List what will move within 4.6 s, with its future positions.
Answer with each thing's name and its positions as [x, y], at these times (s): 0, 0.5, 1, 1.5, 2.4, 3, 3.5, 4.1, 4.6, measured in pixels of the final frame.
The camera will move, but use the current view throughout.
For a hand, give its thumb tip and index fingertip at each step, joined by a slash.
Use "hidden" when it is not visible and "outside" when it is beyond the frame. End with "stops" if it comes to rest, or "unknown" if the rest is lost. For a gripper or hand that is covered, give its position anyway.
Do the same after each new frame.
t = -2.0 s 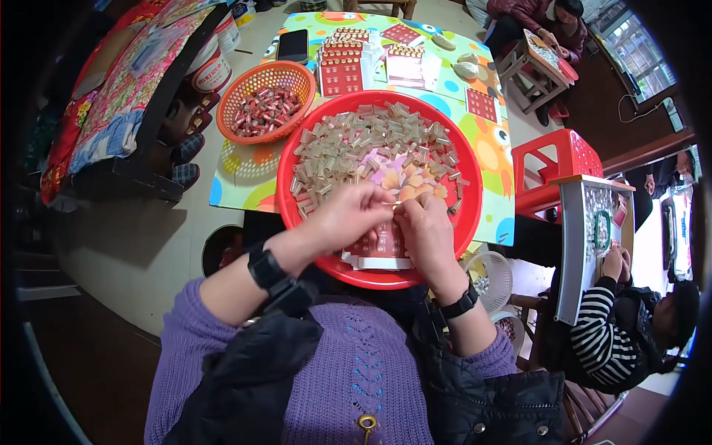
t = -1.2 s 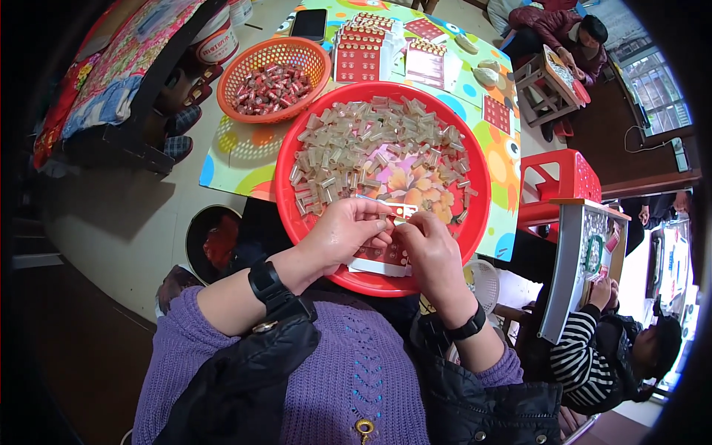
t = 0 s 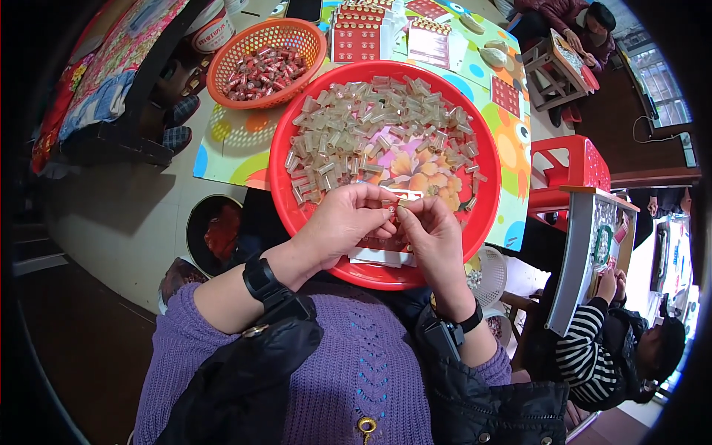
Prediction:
stack of red and gold label sheets: [383, 240] [383, 240] [374, 227] [379, 230] [385, 239] stops
left hand: [388, 212]/[396, 201] [390, 211]/[397, 200] [366, 187]/[378, 179] [384, 169]/[383, 163] [388, 207]/[393, 199] stops
right hand: [401, 209]/[406, 208] [401, 212]/[402, 204] [405, 204]/[409, 190] [405, 210]/[409, 199] [411, 226]/[405, 200] [403, 209]/[409, 208] [403, 206]/[407, 206] [408, 207]/[413, 207] [401, 208]/[407, 209]

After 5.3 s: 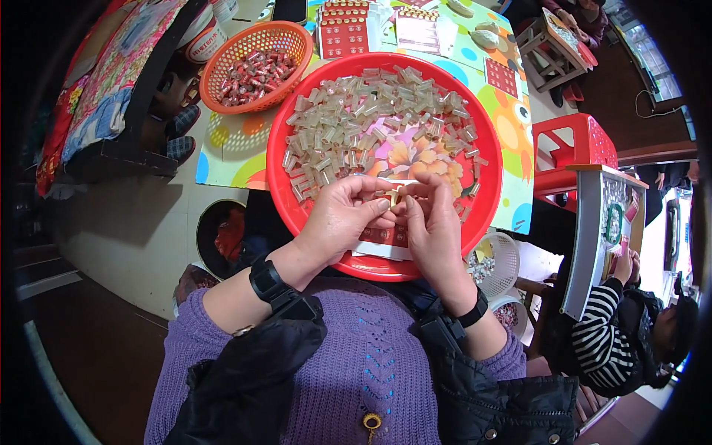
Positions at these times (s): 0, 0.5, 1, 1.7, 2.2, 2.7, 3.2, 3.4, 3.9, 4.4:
stack of red and gold label sheets: [385, 235] [372, 216] [372, 219] [380, 229] [372, 225] [377, 231] stops
left hand: [388, 198]/[392, 188] [343, 166]/[352, 159] [369, 158]/[357, 151] [379, 222]/[388, 208] [372, 194]/[383, 183] [372, 200]/[381, 185] [378, 201]/[382, 184] [380, 200]/[385, 185] [382, 203]/[384, 183] [380, 201]/[376, 191]
right hand: [405, 198]/[405, 188] [398, 198]/[398, 186] [400, 194]/[402, 183] [404, 227]/[393, 192] [412, 199]/[417, 197] [404, 194]/[404, 196] [396, 197]/[396, 196] [394, 199]/[394, 196] [393, 200]/[393, 199] [395, 205]/[398, 202]

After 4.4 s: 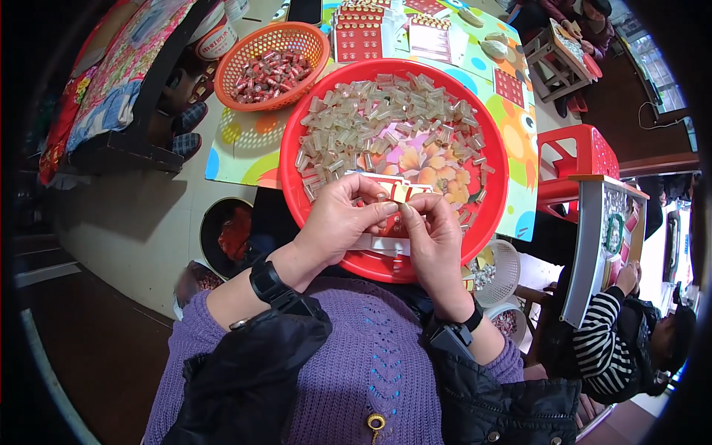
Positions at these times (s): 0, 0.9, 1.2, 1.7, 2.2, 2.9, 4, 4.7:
stack of red and gold label sheets: [388, 229] [388, 229] [388, 229] [388, 229] [388, 229] [388, 229] [391, 210] [385, 213]
left hand: [390, 203]/[386, 194] [391, 204]/[393, 187] [387, 201]/[386, 186] [387, 198]/[396, 188] [383, 193]/[397, 187] [392, 207]/[399, 193] [375, 194]/[376, 181] [368, 195]/[370, 189]
right hand: [404, 208]/[408, 205] [403, 204]/[406, 203] [407, 204]/[409, 205] [411, 200]/[415, 205] [412, 199]/[412, 202] [406, 204]/[405, 203] [421, 209]/[429, 189] [410, 213]/[410, 205]

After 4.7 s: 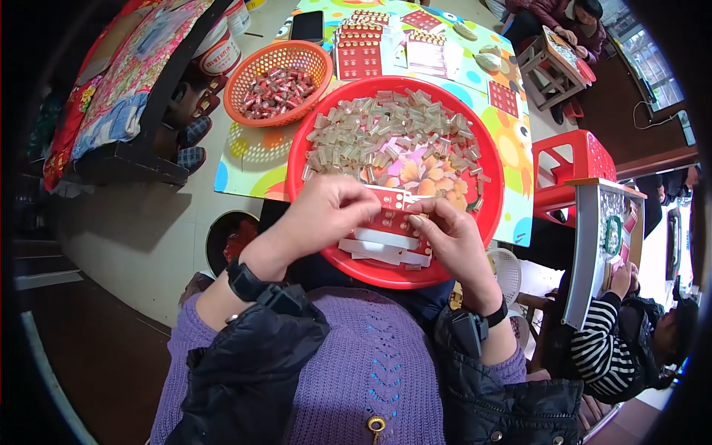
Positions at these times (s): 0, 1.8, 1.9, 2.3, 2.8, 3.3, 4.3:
stack of red and gold label sheets: [388, 224] [388, 242] [388, 242] [388, 242] [373, 222] [375, 225] [382, 230]
left hand: [372, 207]/[373, 201] [394, 211]/[398, 200] [395, 210]/[399, 200] [390, 205]/[397, 198] [281, 70]/[290, 59] [393, 154]/[393, 153] [377, 213]/[382, 203]
right hand: [412, 224]/[411, 216] [407, 210]/[408, 209] [407, 210]/[407, 209] [407, 212]/[404, 202] [393, 223]/[395, 213] [399, 228]/[399, 220] [401, 237]/[396, 219]

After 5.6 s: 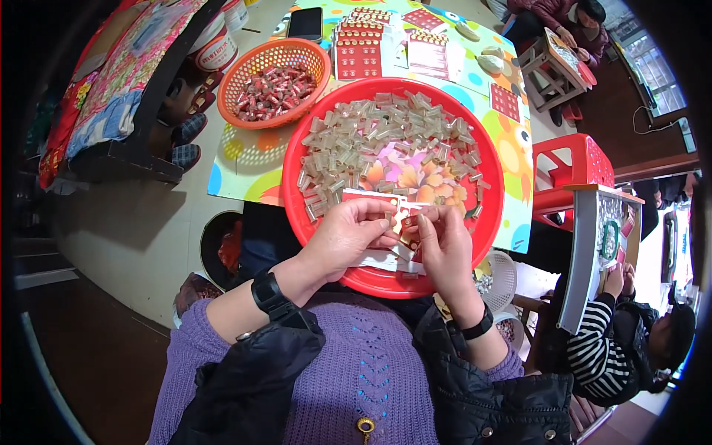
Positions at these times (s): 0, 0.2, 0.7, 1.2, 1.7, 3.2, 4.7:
left hand: [389, 221]/[397, 210] [389, 222]/[396, 210] [391, 222]/[397, 209] [394, 222]/[401, 210] [396, 223]/[404, 213] [426, 208]/[436, 214] [383, 215]/[395, 203]
right hand: [418, 217]/[424, 219] [410, 221]/[415, 224] [405, 222]/[410, 224] [408, 222]/[408, 223] [411, 221]/[410, 218] [437, 231]/[432, 200] [402, 221]/[405, 211]

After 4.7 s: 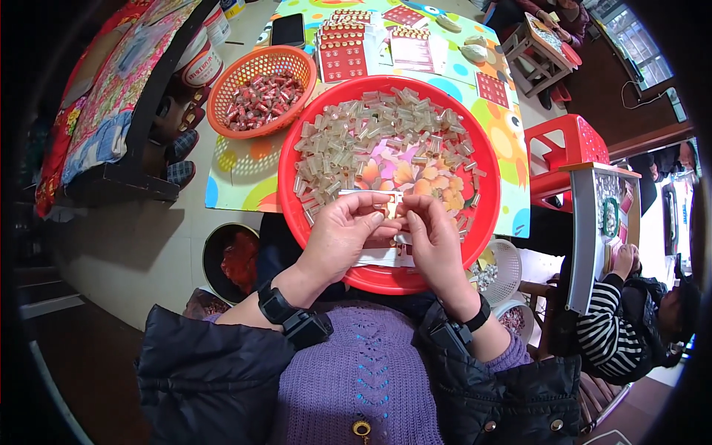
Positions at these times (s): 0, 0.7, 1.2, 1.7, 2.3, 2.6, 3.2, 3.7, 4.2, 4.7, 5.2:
stack of red and gold label sheets: [385, 245] [385, 245] [398, 234] [396, 237] [391, 236] [386, 233] [390, 239] stops
small clear plastic tube: hidden hidden hidden hidden hidden hidden [392, 210] [391, 211] [392, 213] [397, 214] [381, 199]
left hand: [382, 211]/[393, 198] [328, 160]/[335, 145] [369, 225]/[366, 204] [380, 223]/[379, 212] [375, 208]/[368, 204] [370, 165]/[361, 164] [393, 212]/[396, 209] [389, 207]/[394, 202] [386, 211]/[393, 202] [394, 211]/[399, 201] [376, 203]/[386, 190]
right hand: [401, 215]/[403, 205] [494, 240]/[494, 234] [466, 255]/[470, 236] [411, 231]/[412, 209] [410, 218]/[411, 211] [412, 208]/[415, 201] [413, 217]/[408, 201] [417, 221]/[410, 204] [403, 212]/[409, 212] [405, 212]/[405, 208] [403, 210]/[403, 193]

